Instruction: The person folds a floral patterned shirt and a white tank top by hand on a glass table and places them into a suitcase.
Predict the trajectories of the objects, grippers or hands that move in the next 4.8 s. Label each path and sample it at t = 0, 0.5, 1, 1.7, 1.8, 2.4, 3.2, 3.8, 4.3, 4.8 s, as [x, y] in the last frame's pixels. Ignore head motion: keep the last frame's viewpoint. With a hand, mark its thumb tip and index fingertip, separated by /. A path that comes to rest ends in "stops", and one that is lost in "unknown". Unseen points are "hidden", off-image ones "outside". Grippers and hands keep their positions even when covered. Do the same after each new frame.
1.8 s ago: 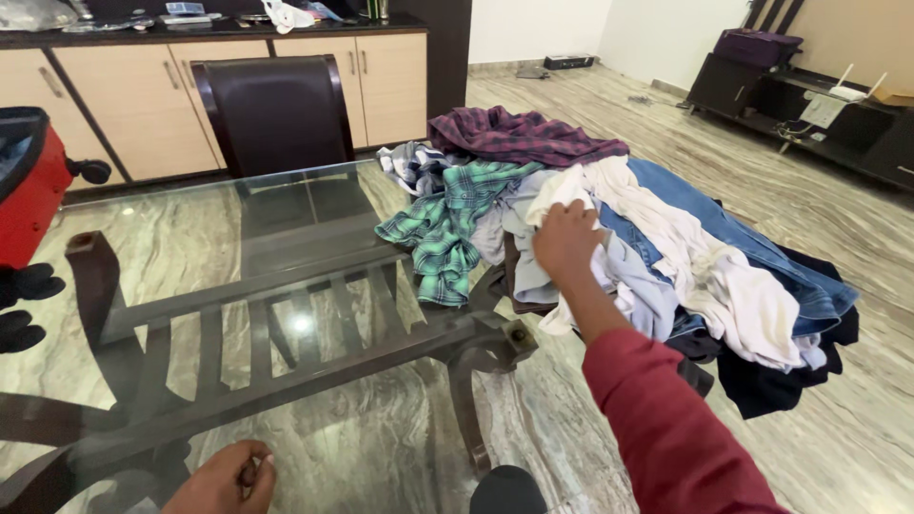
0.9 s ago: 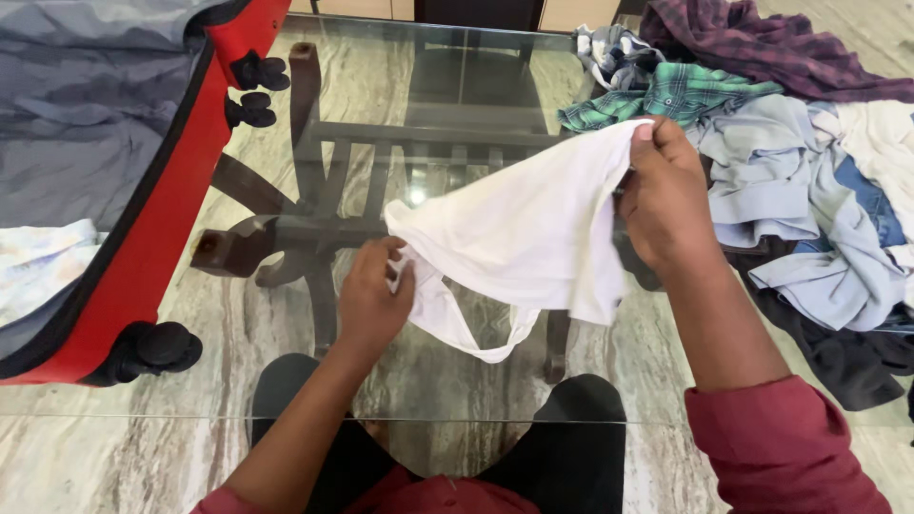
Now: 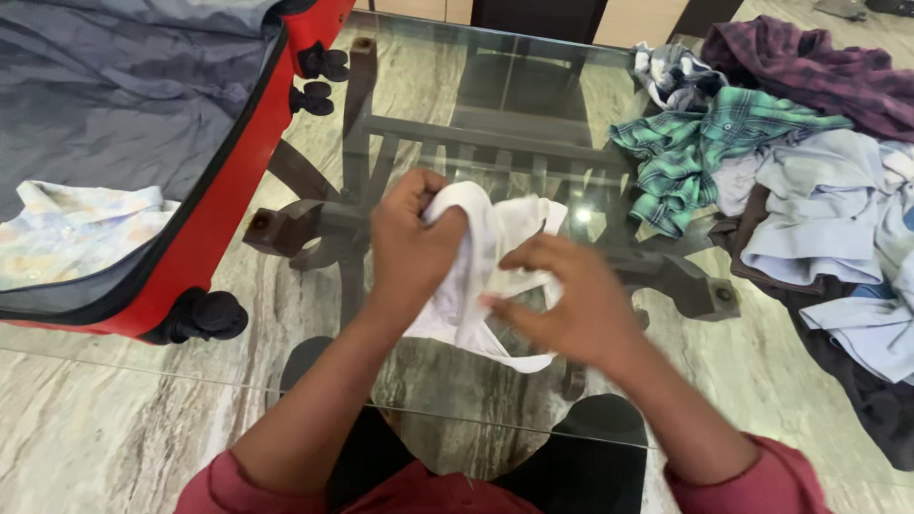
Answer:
white tank top: [474, 271] [516, 275] [572, 270] [538, 280] [540, 284] [594, 256] [587, 282] [577, 265] [501, 217] [553, 9]
left hand: [455, 206]/[451, 198] [476, 267]/[471, 243] [420, 280]/[426, 246] [474, 305]/[460, 279] [499, 327]/[489, 305] [504, 300]/[487, 250] [477, 268]/[477, 230] [398, 218]/[399, 187] [367, 114]/[366, 97] outside
right hand: [496, 307]/[512, 279] [592, 221]/[584, 214] [688, 173]/[680, 178] [664, 192]/[658, 193] [660, 186]/[657, 186] [857, 156]/[855, 149] [731, 155]/[728, 144] [815, 221]/[796, 197] [689, 146]/[705, 131] outside

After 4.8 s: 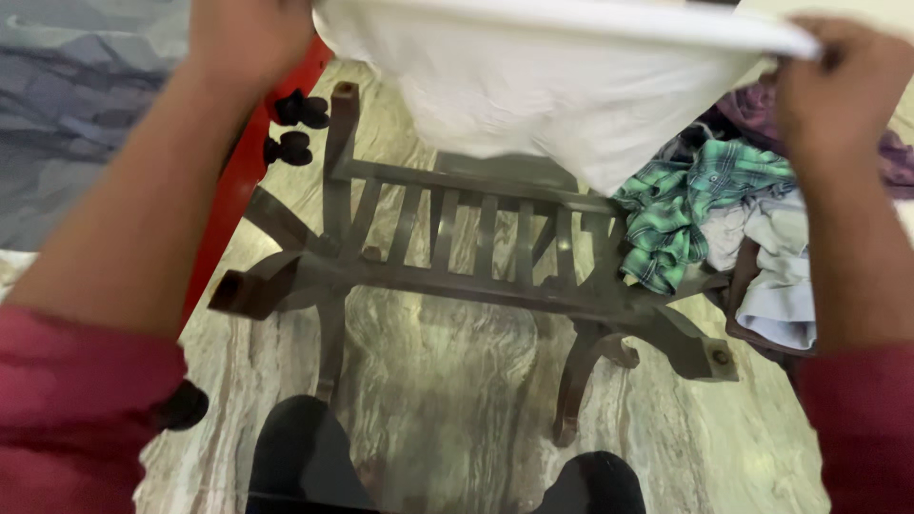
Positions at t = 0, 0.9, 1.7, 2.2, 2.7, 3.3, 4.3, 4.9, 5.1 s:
white tank top: [543, 79] [466, 330] [486, 338] [470, 349] [474, 349] [473, 338] [489, 330] [496, 345] [487, 345]
left hand: [294, 42]/[304, 35] [307, 471]/[324, 420] [383, 437]/[388, 381] [403, 363]/[402, 319] [448, 310]/[448, 274] [444, 280]/[438, 243] [443, 396]/[433, 316] [450, 500]/[471, 437] [410, 497]/[425, 450]
right hand: [780, 48]/[773, 30] [638, 457]/[637, 423] [643, 382]/[654, 355] [624, 357]/[623, 338] [566, 297]/[567, 276] [573, 261]/[585, 243] [565, 377]/[585, 327] [576, 476]/[583, 412] [634, 483]/[639, 438]

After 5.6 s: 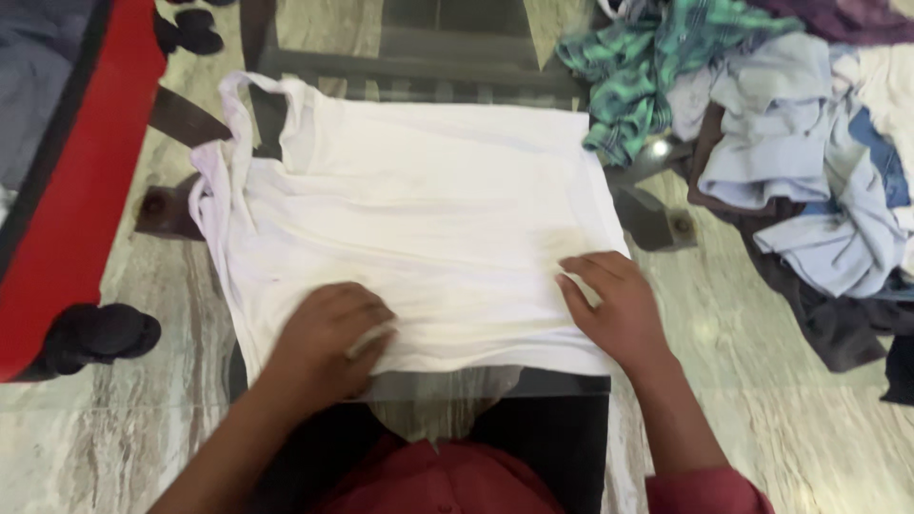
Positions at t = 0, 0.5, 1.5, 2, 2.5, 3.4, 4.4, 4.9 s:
white tank top: [421, 236] [402, 224] [425, 227] [426, 250] [409, 204] [435, 85] [423, 263] [424, 266]
left hand: [389, 343]/[391, 320] [415, 379]/[436, 324] [274, 367]/[274, 350] [235, 317]/[239, 314] [247, 139]/[243, 138] [267, 54]/[254, 32] [385, 257]/[383, 225] [387, 261]/[387, 228]
right hand: [566, 277]/[566, 265] [499, 149]/[505, 113] [610, 338]/[603, 321] [666, 270]/[657, 266] [557, 124]/[560, 122] [630, 56]/[620, 40] [540, 215]/[552, 203] [578, 213]/[585, 190]

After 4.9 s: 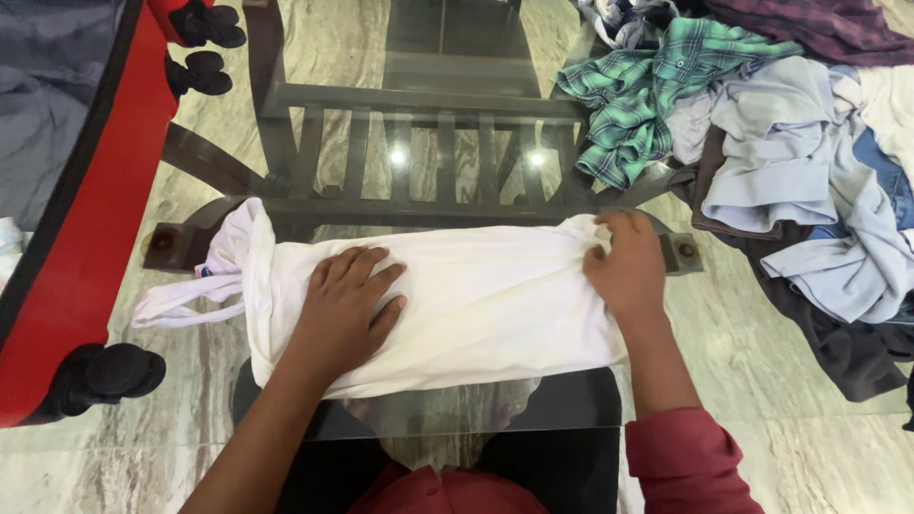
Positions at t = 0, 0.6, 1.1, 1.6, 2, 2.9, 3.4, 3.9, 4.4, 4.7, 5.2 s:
white tank top: [436, 307] [445, 306] [436, 305] [432, 307] [436, 309] [464, 309] [477, 310] stops
left hand: [399, 303]/[398, 270] [399, 304]/[399, 271] [416, 324]/[401, 260] [296, 278]/[270, 229] [248, 271]/[181, 238] [313, 243]/[317, 223] [386, 311]/[408, 276] [362, 345]/[355, 331] [423, 301]/[405, 251] [438, 310]/[417, 255] [438, 311]/[415, 257]
right hand: [591, 248]/[597, 225] [598, 209]/[609, 214] [467, 291]/[474, 244] [562, 271]/[579, 230] [561, 271]/[580, 230] [565, 274]/[582, 233] [568, 275]/[585, 236] [567, 278]/[584, 239] [567, 278]/[584, 239] [617, 258]/[638, 246] [595, 286]/[628, 263]

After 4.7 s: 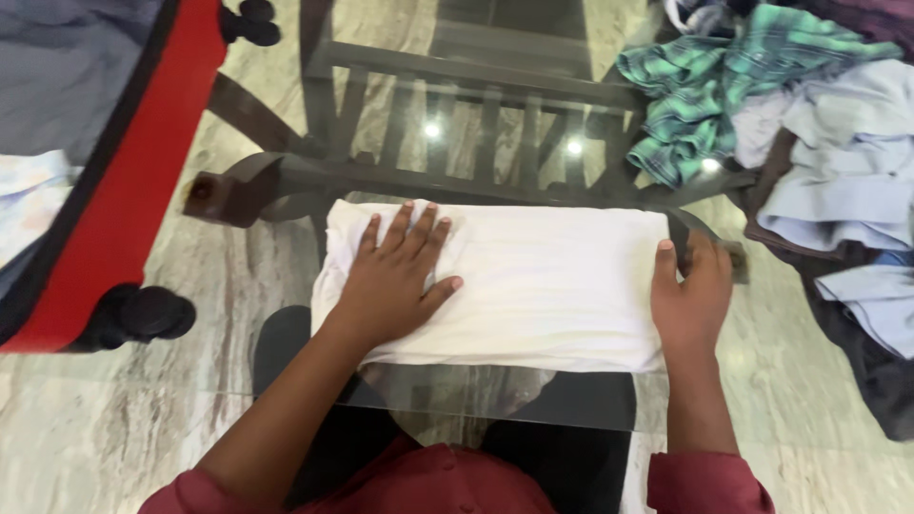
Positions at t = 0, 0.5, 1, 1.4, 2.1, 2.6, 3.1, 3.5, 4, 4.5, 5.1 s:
white tank top: [497, 286] [493, 285] [457, 284] [464, 282] [456, 283] [453, 292] [459, 287] [446, 283] [442, 287] [476, 286] [431, 288]
left hand: [456, 280]/[441, 221] [455, 281]/[439, 223] [454, 282]/[439, 223] [455, 281]/[439, 223] [453, 278]/[438, 221] [489, 225]/[505, 210] [512, 198]/[520, 202] [518, 237]/[528, 228] [511, 313]/[512, 285] [596, 295]/[577, 238] [383, 314]/[360, 258]
right hand: [651, 249]/[676, 240] [622, 276]/[662, 256] [511, 282]/[510, 233] [516, 272]/[532, 225] [559, 243]/[561, 229] [521, 323]/[547, 275] [516, 322]/[539, 273] [553, 297]/[580, 260] [539, 272]/[554, 268] [614, 255]/[589, 246] [438, 285]/[425, 259]

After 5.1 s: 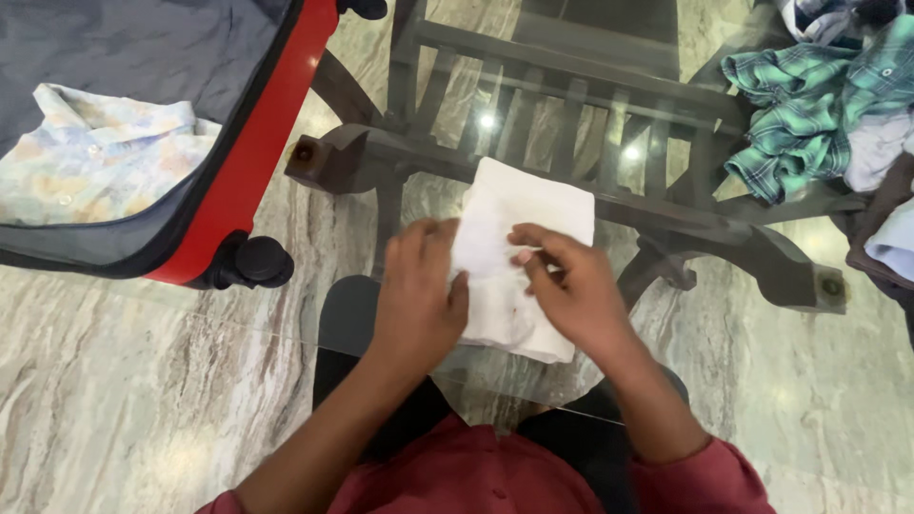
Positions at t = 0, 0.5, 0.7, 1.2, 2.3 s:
white tank top: [517, 257] [511, 276] [513, 277] [519, 243] [360, 168]
left hand: [468, 277]/[455, 220] [518, 315]/[465, 239] [520, 324]/[464, 242] [428, 237]/[427, 213] [307, 148]/[294, 96]
right hand: [524, 255]/[511, 230] [479, 242]/[460, 203] [485, 231]/[467, 199] [591, 192]/[605, 209] [493, 162]/[474, 167]

